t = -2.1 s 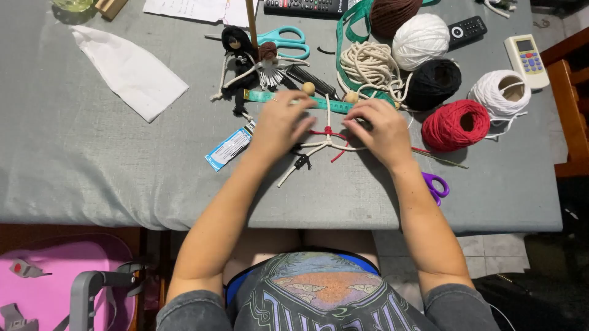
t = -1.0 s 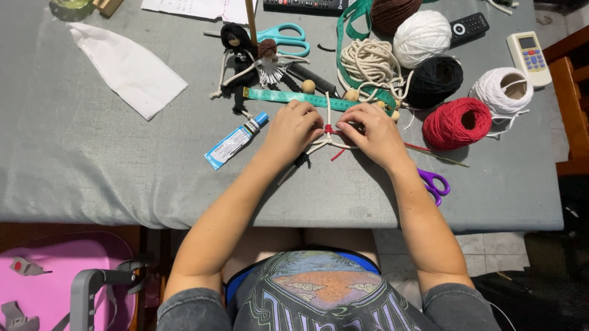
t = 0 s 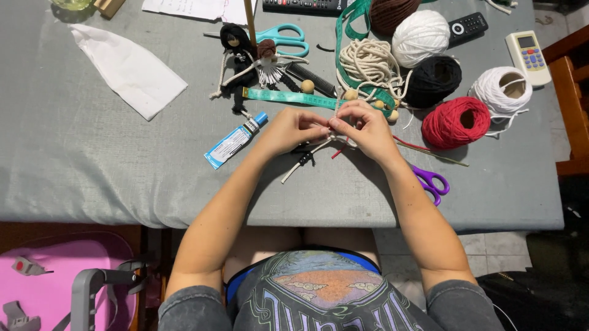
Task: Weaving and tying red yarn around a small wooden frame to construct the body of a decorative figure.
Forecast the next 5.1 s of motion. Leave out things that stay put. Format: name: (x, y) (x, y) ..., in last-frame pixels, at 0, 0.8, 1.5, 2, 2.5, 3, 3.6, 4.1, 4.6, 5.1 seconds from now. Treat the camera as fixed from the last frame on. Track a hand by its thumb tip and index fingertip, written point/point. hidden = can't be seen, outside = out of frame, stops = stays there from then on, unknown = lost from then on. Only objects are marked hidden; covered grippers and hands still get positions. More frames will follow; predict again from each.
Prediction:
white cord figure with red and black knots: (329, 138) (320, 142) (322, 141) (328, 134) (327, 136) (327, 130) (326, 129) (327, 126) stops
left hand: (328, 134)/(332, 125) (323, 120)/(329, 124) (330, 120)/(331, 125) (332, 116)/(333, 118) (335, 122)/(333, 116) (332, 128)/(330, 111) (330, 126)/(330, 113) (331, 120)/(328, 108) (334, 122)/(330, 109) (335, 124)/(334, 110)
right hand: (331, 123)/(336, 120) (326, 129)/(325, 126) (328, 129)/(324, 128) (337, 131)/(340, 121) (333, 131)/(345, 119) (335, 128)/(344, 121) (337, 121)/(340, 111) (334, 125)/(337, 117) stops

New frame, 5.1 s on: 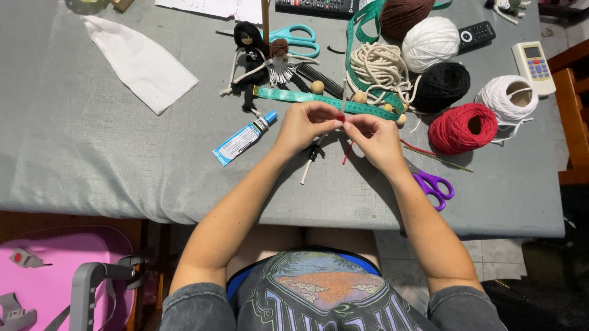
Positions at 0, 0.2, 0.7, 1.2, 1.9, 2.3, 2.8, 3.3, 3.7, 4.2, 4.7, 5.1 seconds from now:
left hand: (343, 126)/(342, 112) (342, 126)/(341, 112) (337, 135)/(334, 115) (339, 136)/(334, 124) (338, 129)/(341, 122) (337, 129)/(337, 124) (341, 125)/(339, 120) (341, 123)/(338, 122) (341, 121)/(341, 117) (342, 121)/(342, 120) (337, 115)/(339, 119) (338, 115)/(337, 121)

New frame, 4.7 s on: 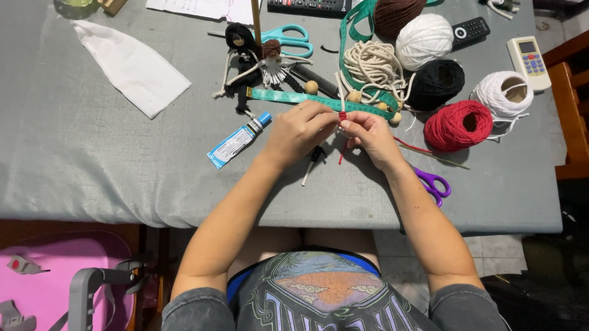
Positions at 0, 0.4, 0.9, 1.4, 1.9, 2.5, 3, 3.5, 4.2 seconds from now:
left hand: (332, 116)/(334, 120) (333, 117)/(332, 122) (332, 119)/(327, 124) (329, 125)/(328, 123) (328, 124)/(328, 123) (330, 121)/(326, 126) (329, 131)/(328, 134) stops
right hand: (340, 121)/(339, 123) (338, 123)/(337, 124) (336, 127)/(336, 125) (338, 125)/(336, 124) (335, 126)/(335, 124) (336, 130)/(335, 127) (335, 130)/(335, 126) (332, 133)/(335, 128) (332, 134)/(333, 126)

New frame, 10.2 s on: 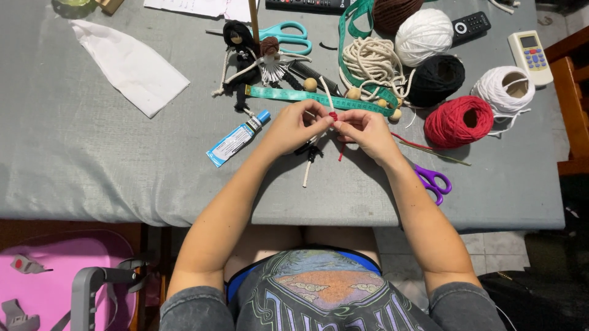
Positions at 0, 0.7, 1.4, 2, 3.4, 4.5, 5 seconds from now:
left hand: (330, 123)/(328, 119) (329, 122)/(328, 118) (332, 123)/(331, 118) (328, 121)/(327, 119) (333, 117)/(336, 119) (334, 117)/(334, 113) (326, 98)/(332, 109)
right hand: (334, 124)/(334, 119) (335, 126)/(336, 120) (337, 122)/(336, 119) (339, 125)/(339, 121) (334, 125)/(347, 114) (333, 121)/(338, 115) (333, 126)/(346, 112)

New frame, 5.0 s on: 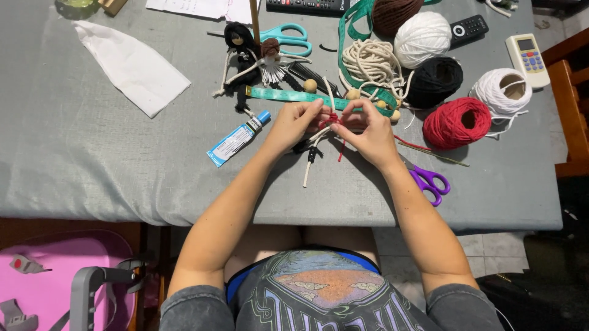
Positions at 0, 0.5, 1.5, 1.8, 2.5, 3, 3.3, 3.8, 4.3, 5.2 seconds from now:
white cord figure with red and black knots: (330, 127) (330, 127) (328, 128) (321, 128) (324, 140) (321, 159) stops
loose red yarn strand: (405, 143) (405, 143) (405, 143) (405, 143) (405, 143) (405, 143) (346, 155) (361, 86) (285, 89) (285, 89)
green measuring tape: (338, 104) (338, 104) (338, 104) (338, 104) (338, 104) (338, 104) (338, 104) (331, 103) (290, 93) (293, 96)
left hand: (326, 99)/(332, 110) (335, 124)/(333, 112) (331, 118)/(329, 109) (313, 109)/(312, 98) (338, 131)/(335, 122) (313, 150)/(297, 157) (308, 146)/(294, 151) (252, 97)/(248, 87) (280, 87)/(280, 77) (280, 86)/(285, 82)
right hand: (333, 126)/(345, 113) (334, 126)/(340, 112) (342, 127)/(342, 121) (353, 118)/(354, 113) (365, 115)/(368, 88) (337, 164)/(330, 152) (350, 144)/(354, 141) (370, 87)/(365, 76) (296, 91)/(300, 85) (307, 96)/(302, 89)

